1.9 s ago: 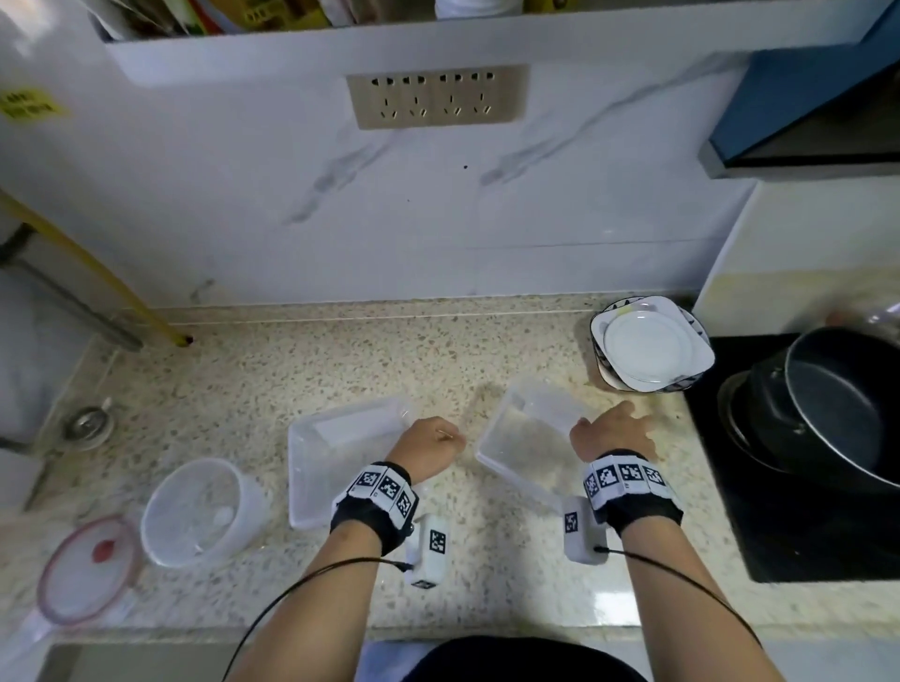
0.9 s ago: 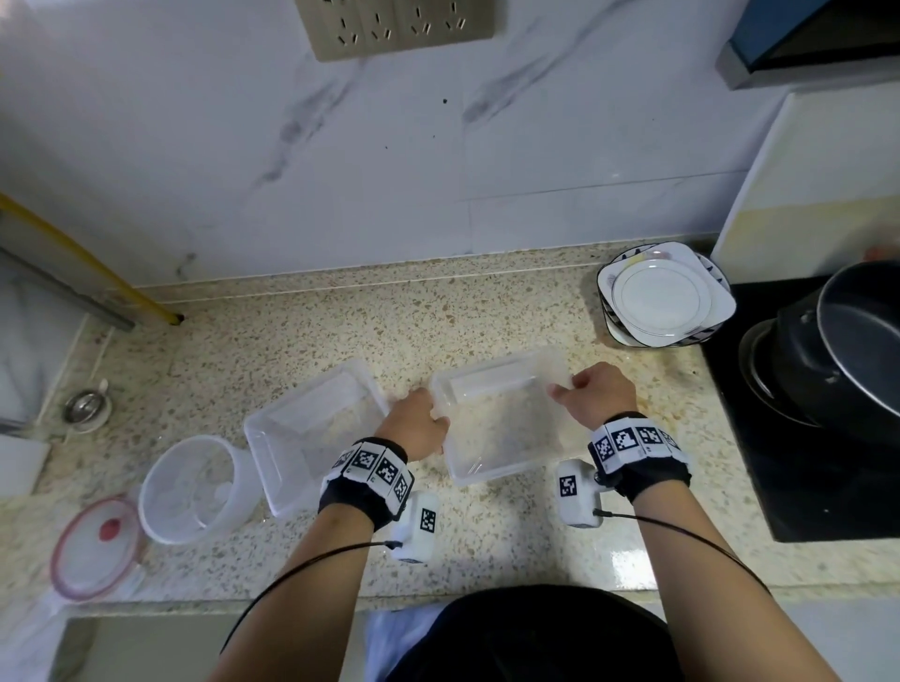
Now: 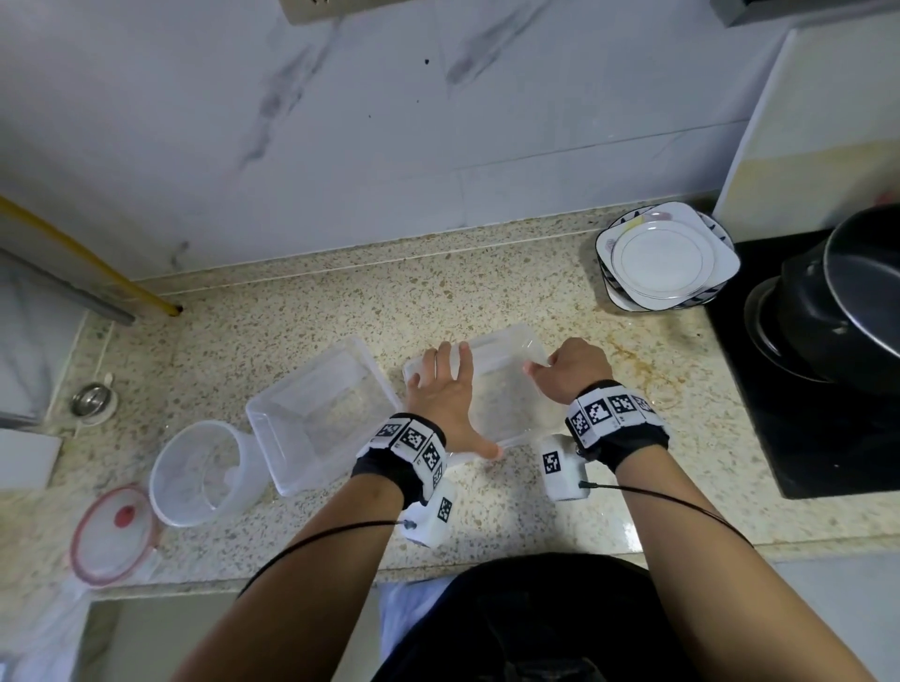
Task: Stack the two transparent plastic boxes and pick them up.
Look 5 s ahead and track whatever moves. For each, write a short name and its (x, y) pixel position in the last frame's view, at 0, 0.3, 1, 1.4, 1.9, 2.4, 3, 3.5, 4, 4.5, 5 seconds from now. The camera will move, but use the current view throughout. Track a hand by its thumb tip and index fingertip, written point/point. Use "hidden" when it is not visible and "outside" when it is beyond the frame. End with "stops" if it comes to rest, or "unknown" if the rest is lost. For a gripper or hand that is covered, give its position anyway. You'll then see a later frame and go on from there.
transparent rectangular lid: (487, 385) (486, 390) (484, 383) (488, 376) (483, 381) (486, 377) (494, 368) (494, 365) (492, 318) (509, 333) (520, 376)
left hand: (497, 456)/(461, 342) (501, 456)/(463, 342) (509, 447)/(462, 341) (527, 434)/(463, 340) (520, 441)/(461, 344) (521, 444)/(462, 344) (509, 434)/(482, 347) (492, 400)/(479, 353) (457, 338)/(466, 315) (476, 373)/(475, 361) (461, 407)/(445, 372)
right hand: (527, 363)/(556, 374) (528, 358)/(568, 380) (528, 356)/(575, 376) (528, 337)/(574, 362) (527, 328)/(544, 328) (530, 327)/(538, 337) (551, 321)/(555, 346) (571, 336)/(552, 350) (562, 316)/(551, 320) (576, 272)/(570, 297) (570, 328)/(572, 328)

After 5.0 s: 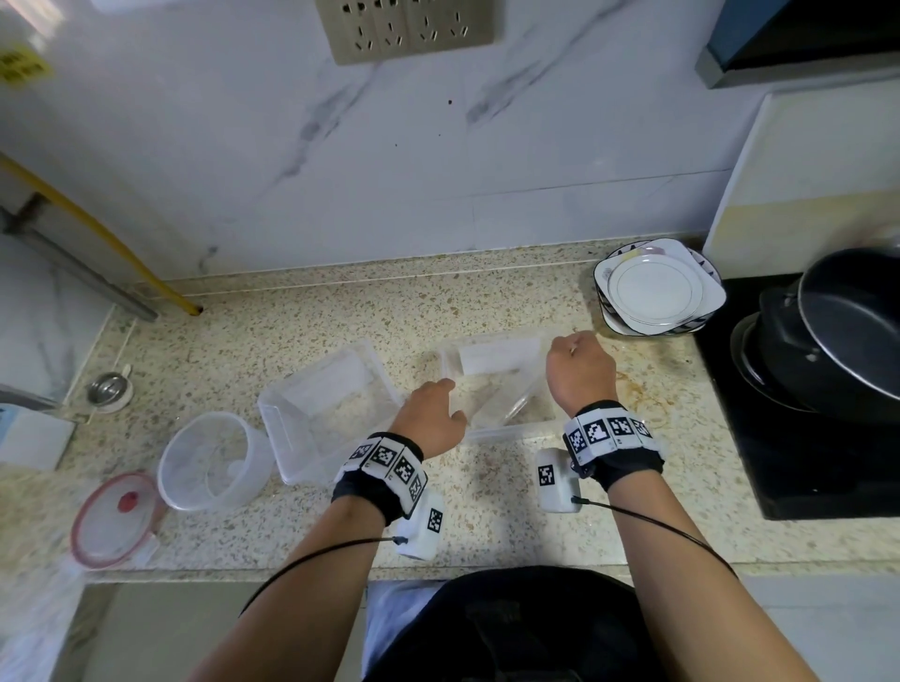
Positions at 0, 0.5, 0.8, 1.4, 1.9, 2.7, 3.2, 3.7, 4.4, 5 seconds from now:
transparent rectangular plastic box: (330, 412) (330, 412) (330, 412) (324, 428) (323, 437) (321, 439) (321, 437) (329, 443) stops
transparent rectangular lid: (328, 409) (328, 409) (328, 409) (322, 425) (321, 435) (319, 436) (318, 435) (326, 441) stops
left hand: (462, 409)/(448, 378) (408, 395)/(391, 366) (364, 439)/(326, 380) (350, 478)/(330, 411) (336, 492)/(313, 392) (344, 490)/(316, 394) (352, 485)/(317, 392) (350, 500)/(329, 398) stops
right hand: (566, 341)/(568, 343) (539, 342)/(549, 336) (453, 351)/(452, 352) (389, 404)/(394, 400) (363, 416)/(396, 409) (389, 401)/(399, 398) (377, 401)/(415, 412) (380, 404)/(407, 408) (387, 408)/(382, 401) (371, 383)/(384, 386)

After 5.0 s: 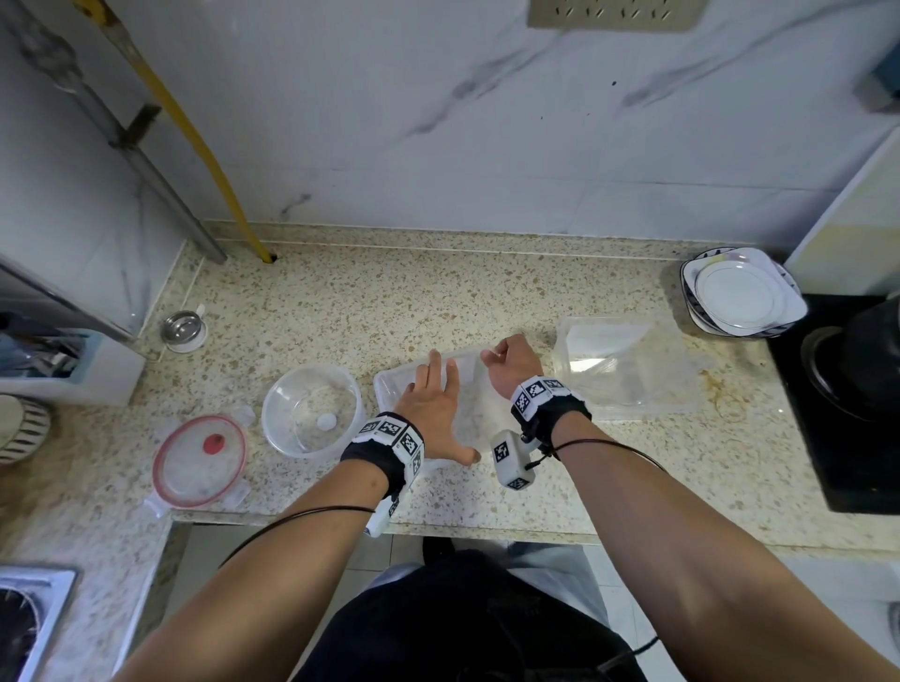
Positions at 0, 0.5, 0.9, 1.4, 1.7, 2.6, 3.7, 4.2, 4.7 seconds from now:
transparent rectangular plastic box: (443, 402) (450, 397) (462, 389) (461, 393) (467, 387) stops
transparent rectangular lid: (647, 367) (647, 367) (647, 367) (647, 367) (647, 367) (655, 367) (632, 306) (642, 322) (628, 342)
transparent rectangular lid: (443, 399) (450, 394) (465, 384) (470, 387) (471, 375) (535, 314) (622, 296) (641, 314) (636, 333)
left hand: (477, 459)/(453, 361) (479, 452)/(461, 348) (489, 441)/(473, 346) (484, 433)/(476, 382) (467, 399)/(469, 364) (504, 337)/(514, 312) (571, 340)/(594, 302) (578, 353)/(567, 334) (584, 380)/(564, 361)
right hand: (488, 351)/(499, 355) (505, 347)/(519, 364) (525, 339)/(532, 375) (543, 345)/(512, 391) (536, 357)/(512, 393) (639, 382)/(681, 351) (639, 271)/(651, 274) (705, 320)/(719, 320) (694, 351)/(698, 369)

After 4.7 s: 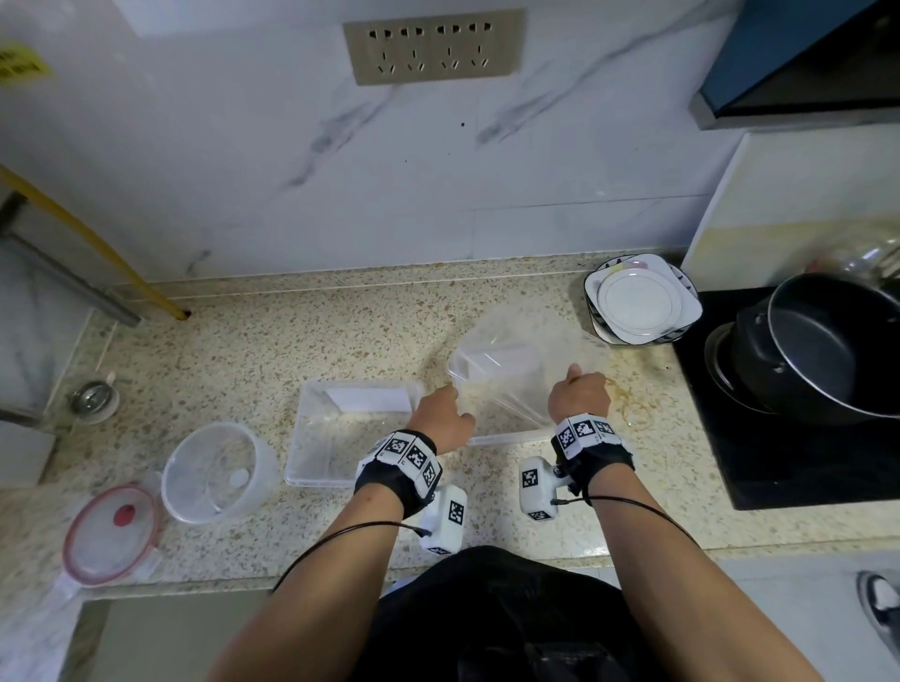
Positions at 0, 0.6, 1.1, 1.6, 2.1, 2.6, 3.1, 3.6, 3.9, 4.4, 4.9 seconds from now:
transparent rectangular plastic box: (506, 391) (453, 342) (351, 394) (361, 406) (413, 413) (412, 413) (412, 415) (411, 414) (412, 416) (411, 413) (424, 412)
transparent rectangular plastic box: (352, 433) (352, 433) (352, 433) (352, 433) (413, 421) (411, 420) (413, 420) (412, 420) (412, 422) (411, 419) (424, 417)
transparent rectangular lid: (523, 366) (479, 317) (366, 376) (378, 383) (425, 391) (424, 392) (414, 411) (412, 409) (413, 411) (412, 408) (424, 406)
transparent rectangular lid: (523, 359) (479, 310) (368, 369) (380, 376) (427, 385) (425, 386) (414, 410) (412, 408) (413, 410) (412, 407) (424, 404)
left hand: (467, 415)/(455, 395) (346, 340)/(360, 325) (238, 390)/(261, 375) (268, 402)/(278, 396) (340, 425)/(343, 418) (329, 395)/(338, 408) (341, 411)/(347, 400) (343, 408)/(344, 396) (348, 411)/(345, 398) (345, 406)/(345, 390) (348, 411)/(358, 390)
right hand: (575, 372)/(585, 388) (552, 310)/(542, 330) (440, 335)/(445, 358) (441, 359)/(458, 376) (489, 371)/(514, 382) (485, 371)/(473, 363) (469, 390)/(491, 374) (465, 385)/(484, 375) (466, 390)/(484, 379) (467, 376)/(479, 366) (500, 390)/(490, 386)

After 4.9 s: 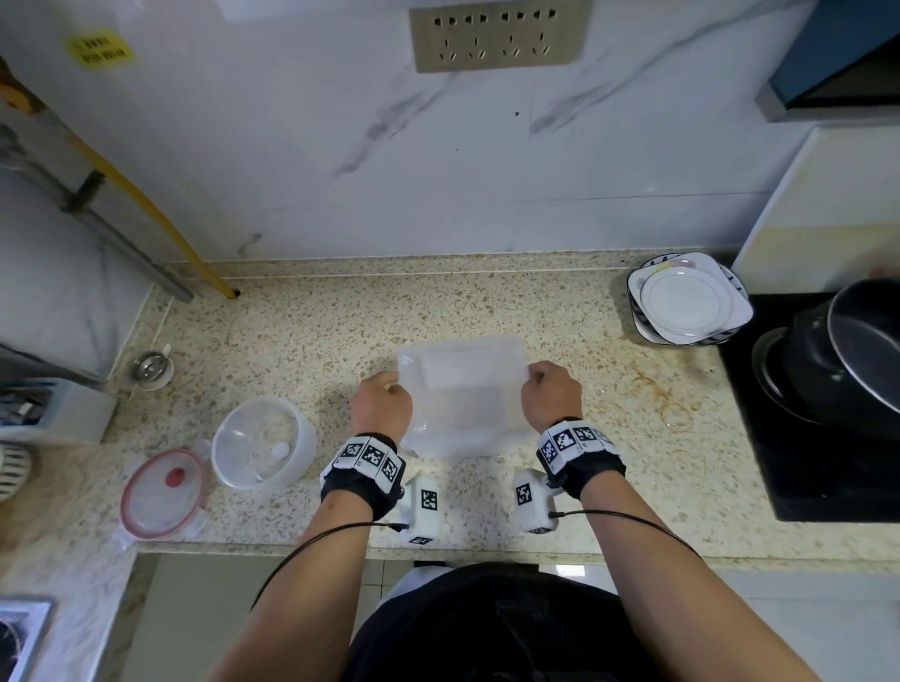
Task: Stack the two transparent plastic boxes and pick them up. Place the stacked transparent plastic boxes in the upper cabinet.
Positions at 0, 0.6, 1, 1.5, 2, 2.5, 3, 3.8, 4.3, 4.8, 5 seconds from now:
transparent rectangular plastic box: (463, 397) (511, 350) (525, 314) (552, 224) hidden hidden hidden hidden hidden hidden hidden
transparent rectangular plastic box: (463, 402) (512, 359) (526, 329) (552, 331) hidden hidden hidden hidden hidden hidden hidden
transparent rectangular lid: (463, 391) (508, 337) (521, 281) outside hidden hidden hidden hidden hidden hidden hidden
transparent rectangular lid: (463, 389) (508, 336) (521, 279) outside hidden hidden hidden hidden hidden hidden hidden
left hand: (390, 391)/(399, 372) (403, 334)/(418, 310) (361, 277)/(392, 249) outside unknown
right hand: (539, 380)/(529, 376) (609, 332)/(581, 321) (681, 287)/(637, 262) unknown

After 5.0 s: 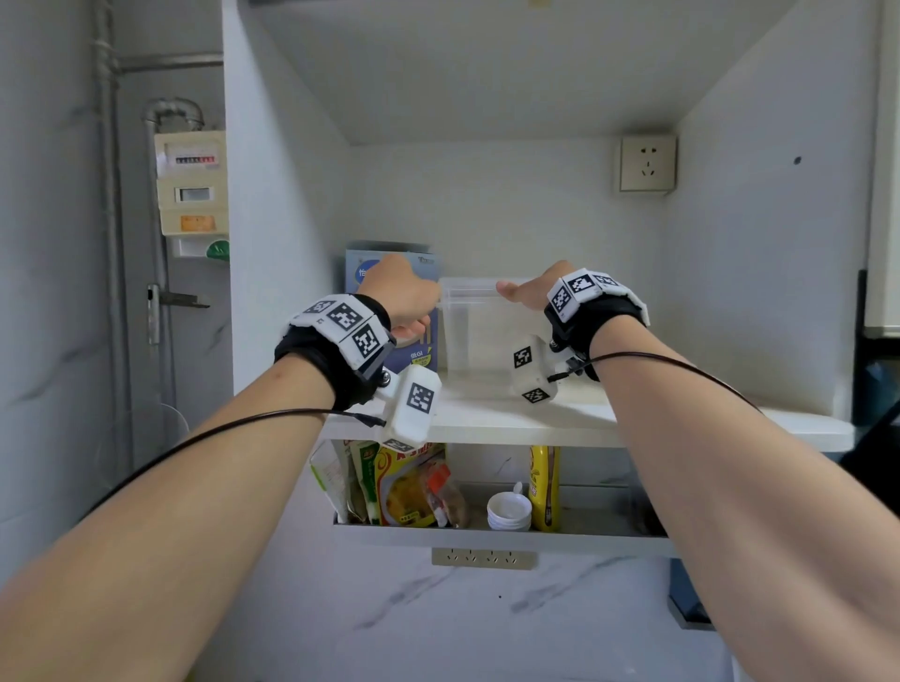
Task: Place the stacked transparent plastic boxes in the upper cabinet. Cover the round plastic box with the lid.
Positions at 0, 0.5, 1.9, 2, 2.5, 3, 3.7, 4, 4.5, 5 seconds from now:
left hand: (418, 299)/(429, 310) (414, 303)/(421, 321) outside outside outside outside outside outside outside outside
right hand: (494, 281)/(543, 296) (533, 279)/(542, 282) outside outside outside outside outside outside outside outside

